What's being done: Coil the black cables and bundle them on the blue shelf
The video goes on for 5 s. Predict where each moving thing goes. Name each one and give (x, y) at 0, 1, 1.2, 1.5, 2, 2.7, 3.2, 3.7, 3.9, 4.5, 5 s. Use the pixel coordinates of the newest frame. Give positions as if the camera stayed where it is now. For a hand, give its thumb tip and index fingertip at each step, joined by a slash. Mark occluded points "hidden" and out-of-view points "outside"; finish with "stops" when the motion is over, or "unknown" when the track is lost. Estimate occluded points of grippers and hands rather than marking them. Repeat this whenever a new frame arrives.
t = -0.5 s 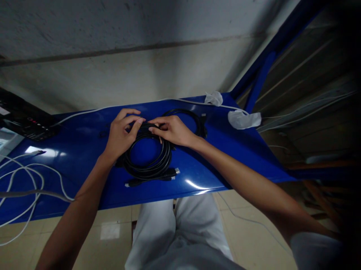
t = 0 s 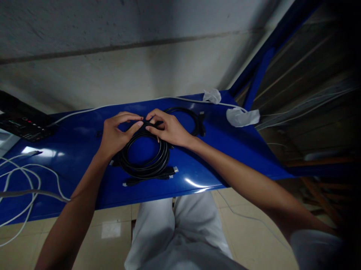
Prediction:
left hand: (143, 122)/(143, 120) (146, 127)/(144, 124) (146, 127)/(146, 121) (145, 125)/(145, 124) (144, 129)/(144, 120) (142, 128)/(144, 126) (144, 128)/(144, 123) (144, 127)/(144, 123) (145, 127)/(144, 122) (147, 127)/(144, 124) (144, 123)/(145, 121)
right hand: (147, 129)/(146, 122) (145, 124)/(146, 125) (145, 125)/(146, 127) (145, 129)/(146, 128) (146, 130)/(147, 128) (147, 131)/(146, 132) (146, 131)/(145, 131) (147, 131)/(146, 131) (147, 130)/(146, 130) (146, 128)/(147, 127) (145, 124)/(149, 123)

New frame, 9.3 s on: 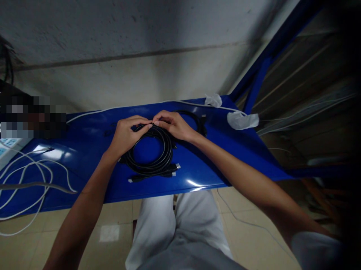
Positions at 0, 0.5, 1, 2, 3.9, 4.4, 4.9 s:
large coiled bundle of black cables: (149, 151) (148, 151) (146, 153) (147, 161) (146, 152) stops
left hand: (152, 126)/(154, 124) (150, 124)/(151, 122) (150, 125)/(150, 123) (140, 189)/(140, 170) (79, 133)/(66, 131) (78, 134)/(65, 131) (85, 131)/(73, 124)
right hand: (154, 123)/(153, 125) (149, 130)/(151, 124) (159, 150)/(161, 136) (158, 172)/(157, 160) (152, 176)/(161, 167) (151, 174)/(161, 162) (149, 171)/(158, 161)

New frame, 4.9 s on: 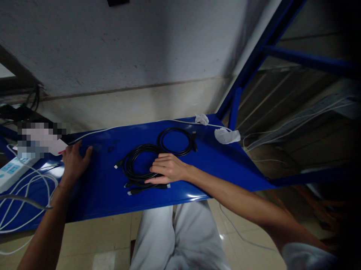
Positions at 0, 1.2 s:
left hand: (91, 148)/(81, 141) (96, 146)/(92, 140)

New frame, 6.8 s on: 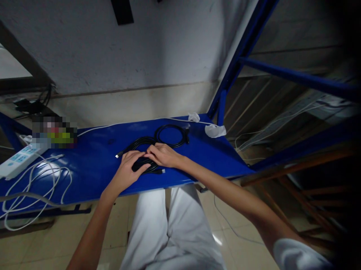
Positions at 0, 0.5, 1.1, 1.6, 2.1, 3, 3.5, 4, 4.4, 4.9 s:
left hand: (148, 164)/(147, 154) (152, 164)/(153, 161) (151, 163)/(152, 154) (152, 163)/(151, 153) (151, 162)/(151, 156) (149, 163)/(152, 159) (146, 163)/(152, 160) (146, 163)/(149, 161) (144, 160)/(143, 158) (144, 159)/(146, 158)
right hand: (146, 156)/(148, 154) (146, 155)/(149, 153) (150, 147)/(154, 147) (149, 148)/(151, 148) (149, 151)/(145, 150) (153, 161)/(154, 165) (150, 166)/(150, 164) (150, 164)/(151, 164) (149, 163)/(150, 164) (148, 161)/(153, 162)

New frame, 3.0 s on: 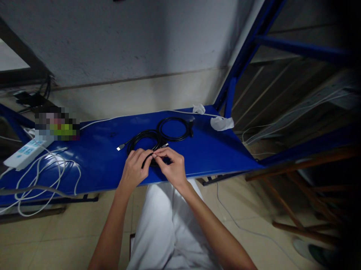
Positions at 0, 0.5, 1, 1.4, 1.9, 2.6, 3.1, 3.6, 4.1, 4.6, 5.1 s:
left hand: (151, 157)/(154, 153) (148, 157)/(154, 154) (148, 156)/(151, 154) (146, 154)/(145, 151) (146, 152)/(148, 151) (150, 149)/(150, 148) (150, 152)/(154, 153) (150, 159)/(153, 154) (151, 158)/(151, 155) stops
right hand: (155, 155)/(156, 159) (152, 160)/(152, 157) (152, 157)/(153, 158) (151, 156)/(152, 158) (150, 155)/(155, 156) (151, 155)/(165, 146) (155, 155)/(156, 147) (153, 155)/(152, 156) stops

